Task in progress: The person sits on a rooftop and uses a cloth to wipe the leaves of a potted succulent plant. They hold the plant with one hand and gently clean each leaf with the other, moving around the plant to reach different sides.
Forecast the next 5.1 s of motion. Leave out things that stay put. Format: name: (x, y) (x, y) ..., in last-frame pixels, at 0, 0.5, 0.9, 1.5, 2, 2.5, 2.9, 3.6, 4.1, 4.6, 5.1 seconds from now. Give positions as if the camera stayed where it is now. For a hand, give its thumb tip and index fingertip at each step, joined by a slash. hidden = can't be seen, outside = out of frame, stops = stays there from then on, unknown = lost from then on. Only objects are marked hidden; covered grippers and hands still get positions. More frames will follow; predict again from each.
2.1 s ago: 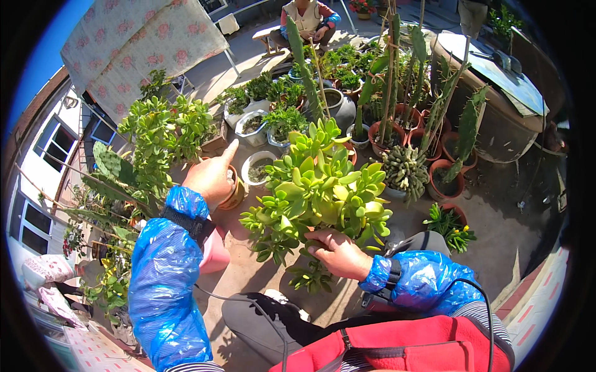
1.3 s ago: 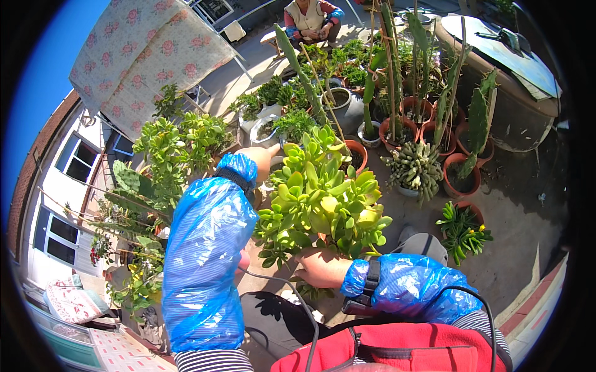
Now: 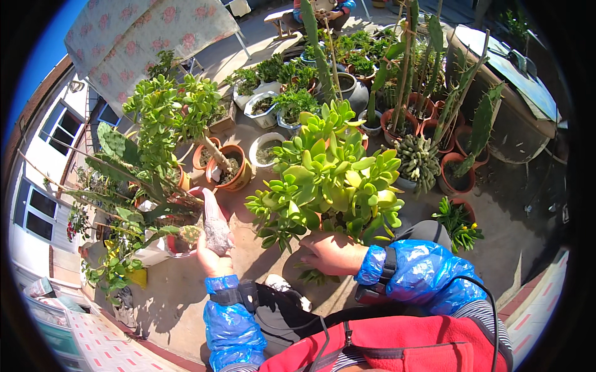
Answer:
gray cloth: (217, 230) (228, 234) (236, 231) (331, 257) (298, 250) (292, 263) (286, 264) (327, 228) (322, 201) hidden hidden
left hand: (200, 229)/(208, 221) (210, 227)/(218, 217) (215, 224)/(221, 214) (318, 288)/(317, 284) (318, 280)/(278, 282) (304, 276)/(285, 245) (289, 272)/(289, 247) (327, 237)/(322, 216) (315, 215)/(318, 188) (331, 215)/(330, 181) (335, 216)/(333, 181)
right hand: (303, 261)/(303, 246) (305, 264)/(301, 248) (309, 258)/(307, 243) (304, 272)/(288, 242) (298, 278)/(297, 264) (303, 294)/(299, 260) (301, 274)/(303, 260) (332, 216)/(331, 192) (323, 231)/(335, 188) stops

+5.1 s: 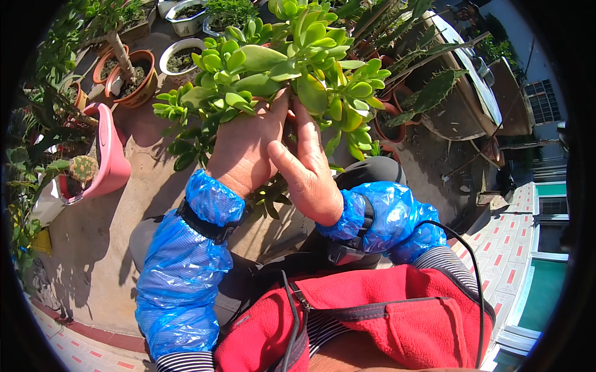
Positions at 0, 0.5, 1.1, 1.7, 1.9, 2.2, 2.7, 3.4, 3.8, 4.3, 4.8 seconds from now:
gray cloth: hidden hidden hidden (268, 95) (274, 101) (271, 105) (275, 94) (280, 102) (270, 90) (271, 119) (261, 101)
left hand: (281, 131)/(290, 84) (280, 136)/(286, 88) (286, 134)/(299, 98) (264, 110)/(258, 82) (269, 115)/(262, 92) (269, 111)/(260, 99) (276, 105)/(263, 88) (272, 111)/(269, 99) (267, 101)/(260, 84) (262, 124)/(263, 108) (253, 111)/(250, 92)
right hand: (269, 145)/(294, 94) (271, 147)/(295, 97) (274, 148)/(300, 97) (275, 141)/(293, 95) (277, 139)/(292, 96) (269, 143)/(289, 98) (272, 135)/(290, 96) (273, 134)/(291, 97) (271, 139)/(288, 101) (264, 150)/(281, 107) (293, 110)/(276, 97)

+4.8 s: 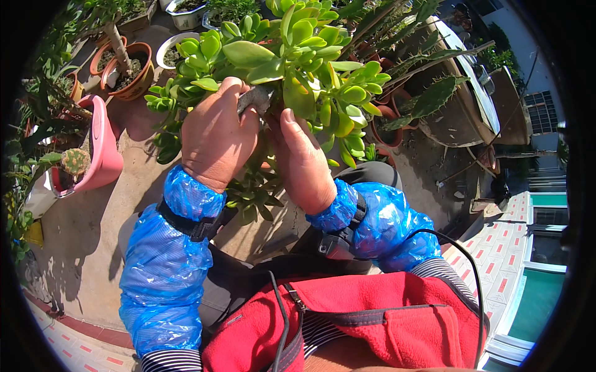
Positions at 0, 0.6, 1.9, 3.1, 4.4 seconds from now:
gray cloth: (255, 100) (260, 124) (253, 95) (262, 106) (252, 99)
left hand: (247, 109)/(244, 90) (246, 128)/(256, 110) (254, 100)/(245, 86) (253, 109)/(242, 101) (248, 103)/(235, 94)
right hand: (288, 110)/(272, 96) (292, 106)/(274, 95) (271, 114)/(256, 96) (279, 117)/(274, 90) (320, 87)/(277, 78)

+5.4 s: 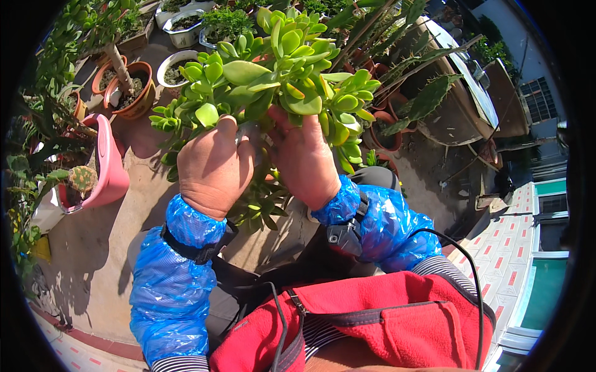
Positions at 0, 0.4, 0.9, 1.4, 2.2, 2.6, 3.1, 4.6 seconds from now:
gray cloth: (249, 135) (262, 119) (272, 125) (269, 124) (238, 119) (259, 137) (246, 121) (224, 122)
left hand: (243, 139)/(232, 133) (264, 123)/(249, 109) (252, 138)/(257, 121) (252, 130)/(255, 114) (228, 130)/(222, 113) (243, 146)/(248, 125) (233, 143)/(234, 117) (212, 118)/(203, 92)
right hand: (313, 105)/(275, 97) (311, 103)/(269, 94) (318, 100)/(276, 91) (309, 106)/(271, 96) (268, 108)/(244, 105) (276, 105)/(244, 109) (272, 104)/(244, 105) (290, 133)/(266, 129)

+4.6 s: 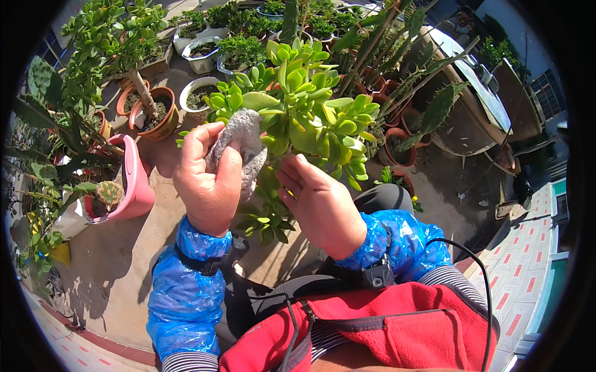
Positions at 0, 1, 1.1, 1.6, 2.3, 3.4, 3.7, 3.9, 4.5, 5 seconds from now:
gray cloth: (241, 147) (277, 95) (275, 94) (284, 99) (264, 91) (250, 98) (227, 93) (214, 98) (294, 162) (282, 132)
left hand: (231, 143)/(222, 122) (273, 107)/(274, 92) (269, 106)/(269, 92) (276, 115)/(275, 97) (256, 111)/(253, 91) (242, 113)/(240, 95) (217, 98)/(212, 80) (198, 83)/(185, 70) (284, 163)/(283, 148) (275, 132)/(276, 113)
right hand: (300, 155)/(280, 152) (319, 112)/(278, 97) (325, 113)/(279, 97) (332, 115)/(281, 97) (340, 116)/(292, 95) (321, 120)/(280, 105) (275, 148)/(261, 128) (273, 160)/(265, 146) (316, 145)/(301, 134) (305, 136)/(288, 124)

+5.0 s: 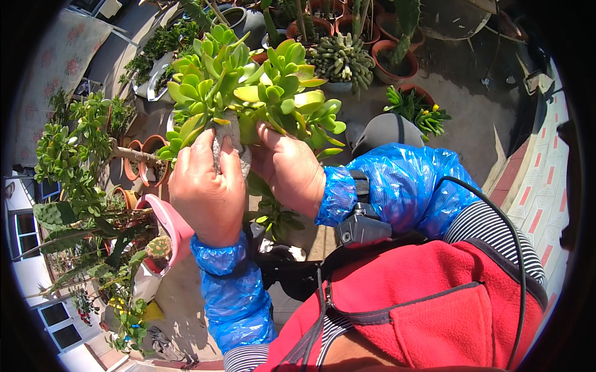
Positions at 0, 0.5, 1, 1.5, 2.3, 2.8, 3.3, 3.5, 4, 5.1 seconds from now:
gray cloth: (230, 141) (241, 177) (243, 206) (252, 203) (222, 150) (222, 144) (220, 139) (228, 138) (221, 144) (285, 196)
left hand: (224, 145)/(211, 130) (218, 156)/(227, 143) (203, 187)/(231, 166) (237, 194)/(236, 181) (214, 145)/(201, 135) (219, 142)/(206, 132) (216, 140)/(205, 131) (229, 144)/(217, 134) (210, 143)/(197, 134) (269, 189)/(269, 176)
right hand: (260, 125)/(242, 120) (262, 145)/(242, 146) (252, 191)/(235, 142) (361, 20)/(367, 4) (257, 164)/(260, 125) (256, 150)/(266, 108) (244, 136)/(235, 108) (238, 135)/(231, 106) (241, 131)/(231, 104) (254, 211)/(245, 190)

